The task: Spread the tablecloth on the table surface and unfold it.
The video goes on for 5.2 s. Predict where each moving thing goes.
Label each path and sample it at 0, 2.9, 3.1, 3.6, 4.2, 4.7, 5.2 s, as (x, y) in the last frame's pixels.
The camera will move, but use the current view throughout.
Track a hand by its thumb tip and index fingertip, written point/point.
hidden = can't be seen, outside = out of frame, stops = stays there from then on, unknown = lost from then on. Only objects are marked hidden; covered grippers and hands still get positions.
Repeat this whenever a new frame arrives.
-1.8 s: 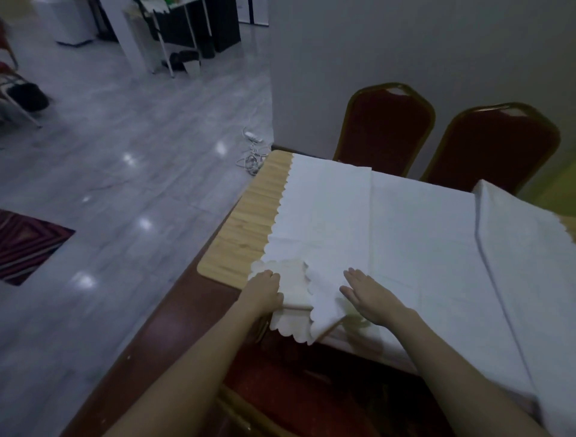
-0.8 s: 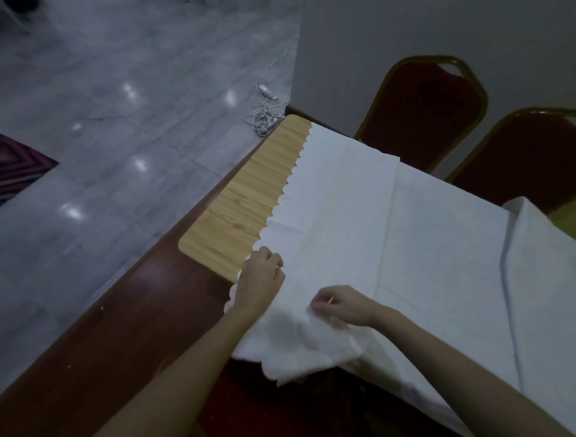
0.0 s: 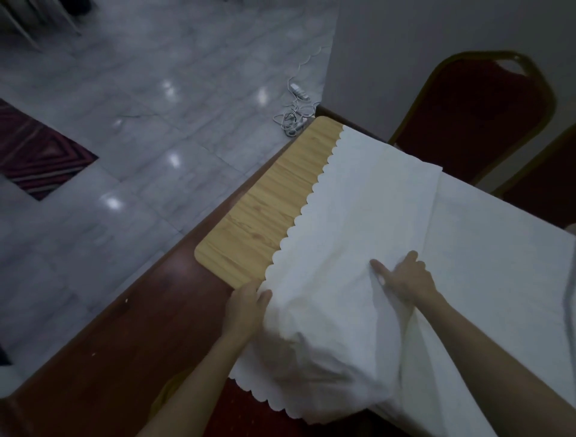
white scalloped tablecloth: (450, 288) (366, 214) (365, 210) (373, 215) (373, 196) (380, 193) (390, 206)
left hand: (267, 291)/(263, 299) (227, 203)/(226, 212) (228, 203)/(224, 219) (223, 215)/(225, 221) (279, 153)/(280, 146) (297, 136)/(291, 150) (304, 165)/(301, 145)
right hand: (374, 263)/(412, 260) (316, 184)/(340, 170) (313, 185)/(326, 166) (296, 194)/(318, 178) (317, 185)/(328, 169) (318, 187)/(328, 170) (317, 201)/(330, 194)

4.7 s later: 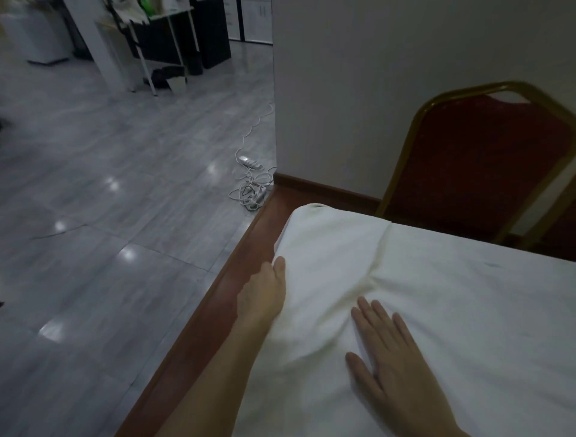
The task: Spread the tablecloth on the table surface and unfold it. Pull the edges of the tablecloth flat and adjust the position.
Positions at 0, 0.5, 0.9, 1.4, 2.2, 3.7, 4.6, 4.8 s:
white scalloped tablecloth: (464, 338) (510, 374) outside outside hidden outside hidden hidden
left hand: (279, 256)/(273, 271) (309, 312)/(292, 274) (312, 379)/(288, 325) outside unknown
right hand: (349, 353)/(351, 307) (359, 389)/(367, 349) outside/(381, 434) outside unknown

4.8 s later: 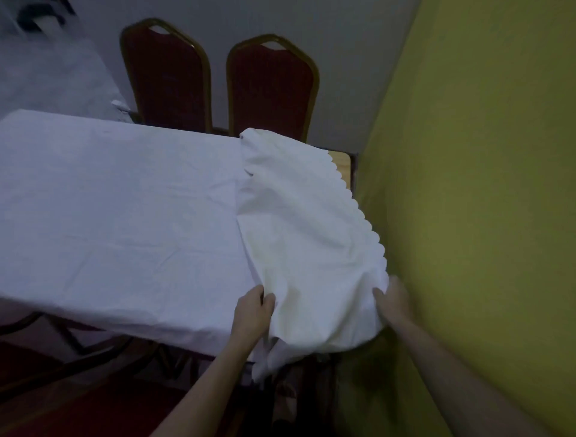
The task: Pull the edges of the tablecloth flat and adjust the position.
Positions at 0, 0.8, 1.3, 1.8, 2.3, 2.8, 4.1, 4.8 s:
white scalloped tablecloth: (167, 221) (157, 230) (162, 229) (162, 225) (156, 230) (171, 216) (212, 194) (213, 197)
left hand: (269, 294)/(261, 307) (296, 314)/(290, 320) (252, 358)/(263, 324) (258, 351)/(263, 322) (263, 304)/(263, 300) (250, 251)/(250, 235) (263, 207)/(255, 191) (261, 206)/(254, 190)
right hand: (372, 288)/(384, 284) (381, 325)/(387, 332) (339, 351)/(338, 360) (349, 357)/(352, 358) (354, 298)/(354, 299) (333, 205)/(322, 193) (351, 161)/(346, 174) (349, 167)/(345, 161)

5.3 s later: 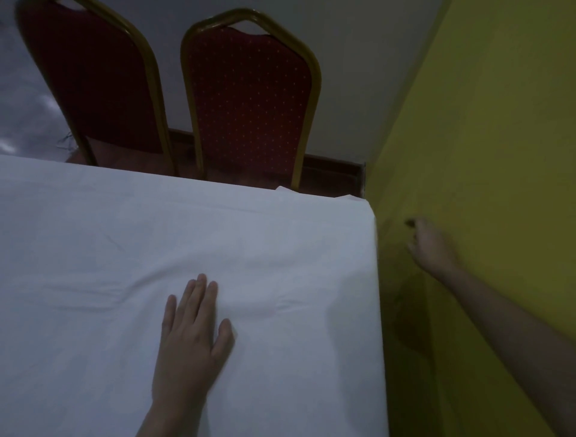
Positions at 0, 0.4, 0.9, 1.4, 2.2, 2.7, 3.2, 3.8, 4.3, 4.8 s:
white scalloped tablecloth: (140, 302) (149, 297) (148, 322) (105, 359) outside outside outside outside outside outside
left hand: (224, 323)/(215, 286) (224, 325)/(213, 287) (228, 345)/(218, 304) (217, 324)/(211, 288) outside outside outside outside outside outside
right hand: (411, 242)/(410, 225) (371, 214)/(365, 211) (387, 219)/(386, 224) (262, 353)/(273, 309) outside outside outside outside outside outside

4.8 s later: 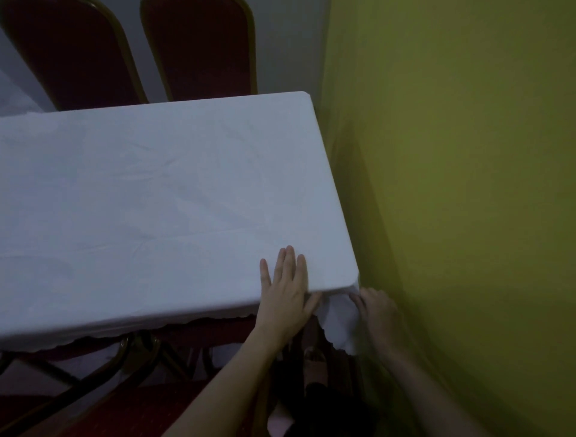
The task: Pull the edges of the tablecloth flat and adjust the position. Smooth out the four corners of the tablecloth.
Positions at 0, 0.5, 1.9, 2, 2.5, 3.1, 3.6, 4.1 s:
white scalloped tablecloth: (140, 216) (146, 214) (175, 203) (185, 198) (205, 197) (200, 196) (197, 204) (105, 213)
left hand: (320, 289)/(299, 257) (317, 278)/(307, 245) (292, 147)/(287, 130) (296, 127)/(290, 112) (297, 107)/(291, 93) (296, 110)/(295, 105) (305, 111)/(294, 97) (216, 148)/(212, 145)
right hand: (352, 293)/(359, 310) (346, 291)/(361, 270) (312, 143)/(319, 134) (314, 124)/(311, 125) (310, 107)/(306, 108) (310, 99)/(308, 94) (308, 109)/(307, 116) (229, 139)/(229, 130)

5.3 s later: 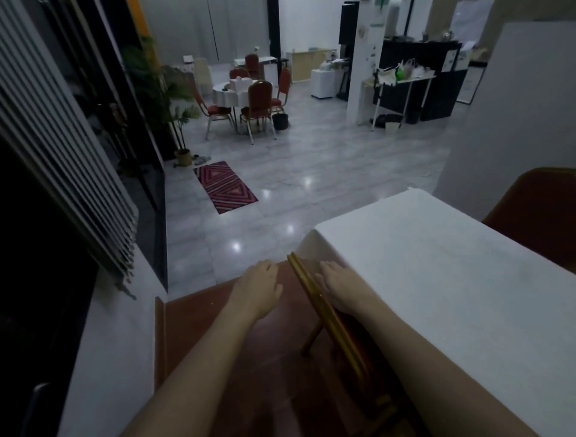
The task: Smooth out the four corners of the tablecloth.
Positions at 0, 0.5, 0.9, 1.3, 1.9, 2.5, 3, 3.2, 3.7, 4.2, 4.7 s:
white scalloped tablecloth: (468, 297) (468, 297) (468, 297) (453, 287) (446, 288) (440, 274) (421, 259) (413, 250) (394, 212) (404, 194) (423, 191)
left hand: (281, 281)/(276, 266) (273, 243)/(271, 232) (270, 230)/(274, 225) (290, 221)/(292, 221) (312, 230)/(313, 230) (316, 235)/(315, 239) (313, 234)/(313, 239) (302, 228)/(301, 232) (341, 179)/(341, 184) (373, 179)/(373, 183) (400, 175)/(397, 178)
right hand: (317, 273)/(321, 272) (300, 237)/(305, 239) (305, 225)/(310, 230) (312, 227)/(321, 220) (318, 222)/(329, 219) (318, 232)/(329, 224) (318, 229)/(329, 223) (326, 216)/(338, 213) (352, 181)/(366, 180) (379, 181)/(393, 182) (403, 176)/(417, 179)

